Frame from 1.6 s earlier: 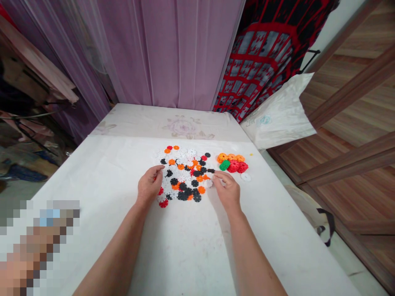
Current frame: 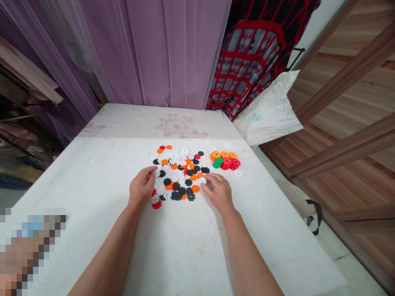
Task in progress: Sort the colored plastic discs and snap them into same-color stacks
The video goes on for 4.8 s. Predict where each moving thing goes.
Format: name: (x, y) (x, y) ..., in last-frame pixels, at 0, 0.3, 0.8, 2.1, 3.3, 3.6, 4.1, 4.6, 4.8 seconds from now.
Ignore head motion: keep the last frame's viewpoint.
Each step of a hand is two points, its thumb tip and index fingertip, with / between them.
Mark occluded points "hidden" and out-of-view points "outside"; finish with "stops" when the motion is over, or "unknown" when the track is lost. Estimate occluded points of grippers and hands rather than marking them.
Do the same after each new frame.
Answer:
right hand: (204, 183)/(202, 179) (203, 183)/(202, 179) (203, 183)/(202, 179) (195, 179)/(191, 176) (204, 181)/(208, 172) (204, 184)/(207, 173) (204, 185)/(205, 172) stops

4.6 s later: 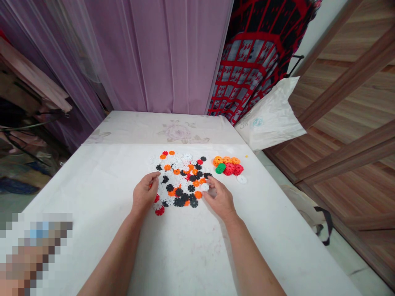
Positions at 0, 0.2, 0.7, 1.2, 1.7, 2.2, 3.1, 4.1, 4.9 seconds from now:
white plastic disc: hidden hidden hidden hidden (185, 181) (201, 178) (205, 187) hidden hidden
right hand: (205, 192)/(206, 177) (205, 192)/(206, 177) (205, 192)/(206, 177) (204, 187)/(203, 176) (185, 185)/(183, 172) (200, 183)/(206, 165) (207, 189)/(210, 172) (212, 187)/(213, 175) (176, 187)/(173, 173)

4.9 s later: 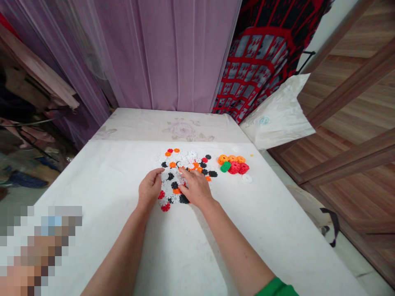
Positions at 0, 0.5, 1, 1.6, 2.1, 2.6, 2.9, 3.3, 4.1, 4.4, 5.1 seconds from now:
white plastic disc: (181, 180) (192, 177) (212, 184) hidden hidden hidden hidden hidden hidden hidden hidden
white plastic disc: hidden hidden hidden hidden hidden hidden hidden hidden (177, 195) (213, 183) hidden
right hand: (181, 184)/(178, 170) (193, 180)/(190, 170) (214, 186)/(212, 183) (212, 187)/(210, 179) (212, 188)/(210, 179) (213, 188)/(211, 179) (196, 191)/(190, 189) (174, 201)/(173, 199) (180, 196)/(176, 186) (213, 185)/(217, 173) (211, 187)/(214, 174)

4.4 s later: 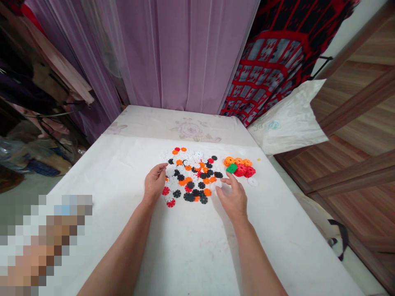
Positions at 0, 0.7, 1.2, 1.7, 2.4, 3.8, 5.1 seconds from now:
small stack of white plastic discs: (216, 186) (216, 185) (216, 186) (215, 187) (215, 187) (215, 184) (233, 180)
white plastic disc: hidden hidden hidden (169, 199) (220, 184) hidden hidden
right hand: (219, 186)/(223, 173) (217, 187)/(220, 174) (202, 192)/(198, 188) (170, 199)/(171, 196) (218, 185)/(227, 172) (214, 190)/(222, 174) (232, 184)/(242, 171)

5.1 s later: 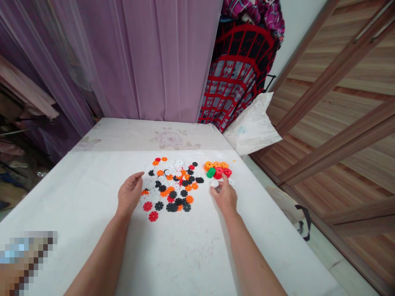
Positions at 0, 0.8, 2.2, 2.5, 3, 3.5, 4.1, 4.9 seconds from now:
small stack of white plastic discs: (214, 183) (215, 179) (216, 180) (222, 182) stops
right hand: (214, 187)/(221, 174) (213, 182)/(223, 171) (215, 184)/(225, 173) (222, 185)/(230, 175) (224, 189)/(229, 180) (213, 187)/(215, 180) (213, 193)/(213, 189) (221, 186)/(221, 185)

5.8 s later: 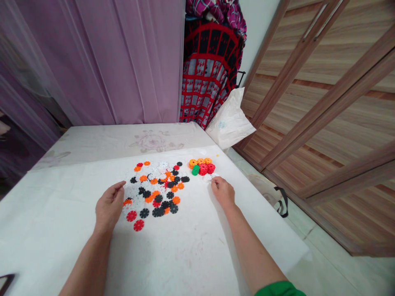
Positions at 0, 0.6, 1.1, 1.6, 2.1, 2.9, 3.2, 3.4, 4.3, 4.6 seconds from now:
stack of white plastic discs: (215, 176) (215, 176) (215, 176) (215, 176) (215, 176) (215, 176) (216, 176) (216, 176) (214, 192) (210, 190)
right hand: (214, 183)/(212, 181) (212, 182)/(211, 184) (209, 187)/(206, 188) (208, 186)/(205, 187) (207, 185)/(205, 186) (213, 183)/(211, 182) (214, 181)/(218, 174) (214, 178)/(217, 174) (215, 195)/(216, 188) (211, 194)/(211, 188)

